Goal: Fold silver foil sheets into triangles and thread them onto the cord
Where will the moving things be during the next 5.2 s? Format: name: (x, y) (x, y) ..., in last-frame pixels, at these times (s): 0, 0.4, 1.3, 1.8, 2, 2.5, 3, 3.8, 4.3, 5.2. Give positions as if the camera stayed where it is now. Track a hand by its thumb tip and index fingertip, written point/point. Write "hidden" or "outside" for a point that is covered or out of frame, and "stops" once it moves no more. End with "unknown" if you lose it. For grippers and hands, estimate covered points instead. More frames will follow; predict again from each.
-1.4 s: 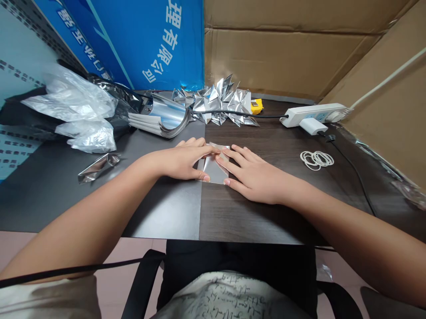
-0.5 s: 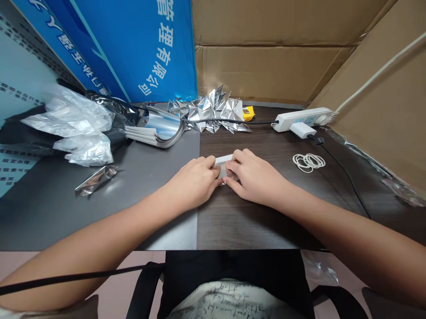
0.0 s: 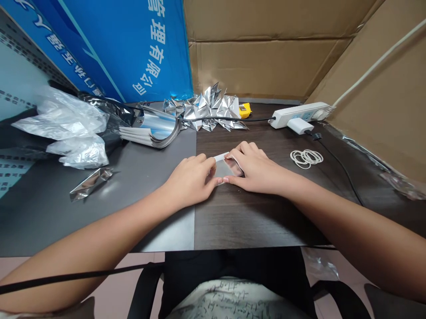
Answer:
silver foil sheet with white backing: (224, 167) (224, 168) (218, 172) (214, 174) (212, 173) (216, 171) (214, 174) (203, 175) stops
left hand: (220, 178)/(213, 176) (222, 181)/(211, 175) (213, 183)/(209, 168) (201, 191)/(199, 169) (203, 190)/(196, 176) (204, 183)/(198, 184) (192, 182)/(205, 185) (194, 189)/(206, 185) (191, 194)/(200, 195) (191, 195)/(202, 196)
right hand: (224, 178)/(226, 162) (227, 179)/(227, 144) (221, 177)/(206, 153) (219, 180)/(214, 161) (219, 179)/(221, 165) (226, 175)/(227, 173) (235, 182)/(227, 181) (211, 183)/(205, 168) (205, 184)/(200, 167) (205, 185)/(201, 165)

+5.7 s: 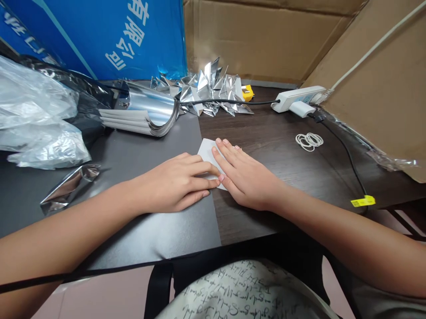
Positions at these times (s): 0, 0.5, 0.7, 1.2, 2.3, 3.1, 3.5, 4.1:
silver foil sheet with white backing: (214, 163) (215, 163) (218, 161) (218, 163) (218, 172) (218, 166) (218, 168) (215, 171)
left hand: (207, 190)/(218, 187) (209, 190)/(218, 188) (208, 191)/(214, 191) (208, 191)/(216, 189) (212, 190)/(220, 178) (210, 192)/(221, 181) (209, 193)/(216, 183) (211, 178)/(215, 179)
right hand: (221, 175)/(212, 152) (224, 171)/(212, 146) (215, 186)/(205, 159) (216, 150)/(212, 128) (198, 152)/(188, 132) (228, 180)/(224, 174) (227, 182)/(219, 176) (219, 184)/(214, 183)

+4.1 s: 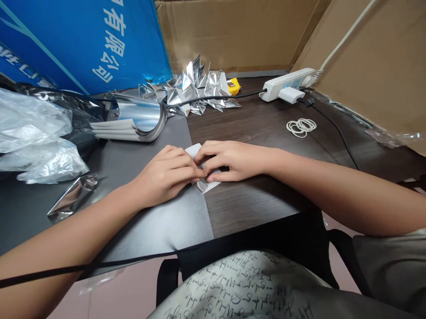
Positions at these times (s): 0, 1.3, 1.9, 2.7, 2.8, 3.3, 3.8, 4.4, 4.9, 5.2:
left hand: (198, 176)/(204, 177) (200, 200)/(211, 190) (201, 200)/(211, 191) (200, 201)/(211, 193) (200, 201)/(211, 193) (198, 201)/(207, 194) (197, 206)/(201, 199) (193, 191)/(193, 187) (183, 164)/(178, 167) (177, 155)/(175, 156)
right hand: (208, 181)/(204, 181) (211, 178)/(212, 177) (211, 179)/(215, 176) (210, 180)/(212, 176) (210, 180)/(211, 177) (209, 181)/(207, 180) (206, 184)/(206, 181) stops

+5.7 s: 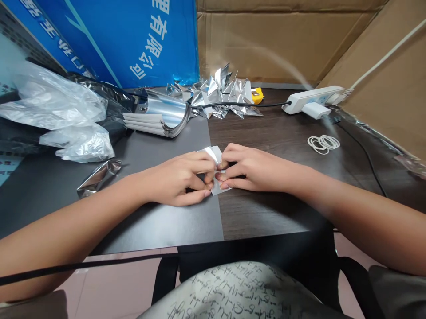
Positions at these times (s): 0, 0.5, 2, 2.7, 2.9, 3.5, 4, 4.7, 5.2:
silver foil sheet with white backing: (216, 171) (216, 169) (233, 180) (231, 181) stops
left hand: (211, 192)/(205, 200) (215, 199)/(216, 202) (219, 164)/(220, 165) (216, 169)/(222, 173) (217, 173)/(223, 173) (215, 175)/(220, 174) (214, 175)/(219, 176) (214, 174)/(219, 176) (211, 177)/(212, 183)
right hand: (222, 186)/(221, 185) (222, 185)/(223, 184) (233, 172)/(231, 169) (229, 169)/(225, 174) (228, 169)/(223, 174) (227, 174)/(224, 177) (231, 174)/(228, 177) stops

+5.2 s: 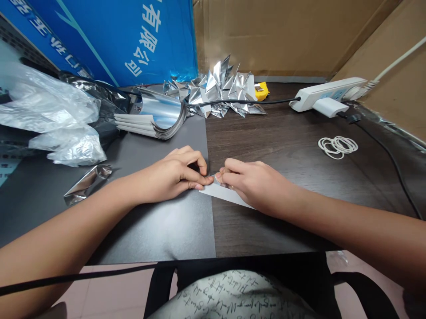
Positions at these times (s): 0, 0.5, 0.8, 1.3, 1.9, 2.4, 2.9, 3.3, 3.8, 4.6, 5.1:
silver foil sheet with white backing: (226, 190) (226, 189) (226, 189) (227, 188) (227, 188) (227, 194) (215, 197) (225, 197) (226, 200) (214, 187) (213, 189)
left hand: (205, 184)/(206, 191) (202, 179)/(211, 180) (201, 182)/(206, 186) (203, 182)/(207, 186) (200, 181)/(209, 183) (200, 192)/(197, 196) (209, 186)/(218, 174) (220, 271)/(230, 234) (218, 235)/(219, 239) (208, 195)/(198, 199) (204, 192)/(196, 196)
right hand: (229, 180)/(225, 184) (228, 179)/(222, 185) (227, 179)/(221, 185) (232, 170)/(228, 176) (232, 177)/(223, 178) (229, 185)/(216, 190) (224, 191)/(221, 188) (232, 196)/(231, 198) (232, 204)/(241, 202) (216, 203)/(226, 210) (215, 197)/(228, 207)

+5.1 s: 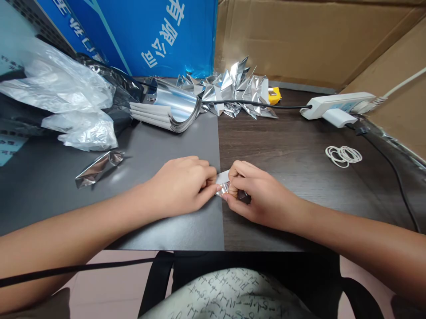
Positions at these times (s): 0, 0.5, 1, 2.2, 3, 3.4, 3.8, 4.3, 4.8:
silver foil sheet with white backing: (224, 184) (223, 185) (223, 185) (220, 184) (228, 185) (226, 183) (228, 189) (223, 209) (229, 190)
left hand: (215, 186)/(206, 190) (215, 184)/(204, 190) (214, 184)/(204, 191) (203, 188)/(203, 186) (216, 208)/(212, 203) (218, 202)/(212, 197) (224, 242)/(222, 215) (238, 250)/(219, 245) (231, 215)/(225, 213)
right hand: (226, 192)/(239, 203) (227, 191)/(239, 201) (226, 191)/(239, 201) (225, 193)/(231, 201) (246, 197)/(233, 212) (247, 192)/(235, 207) (238, 206)/(241, 207) (238, 233)/(250, 236) (236, 206)/(234, 210)

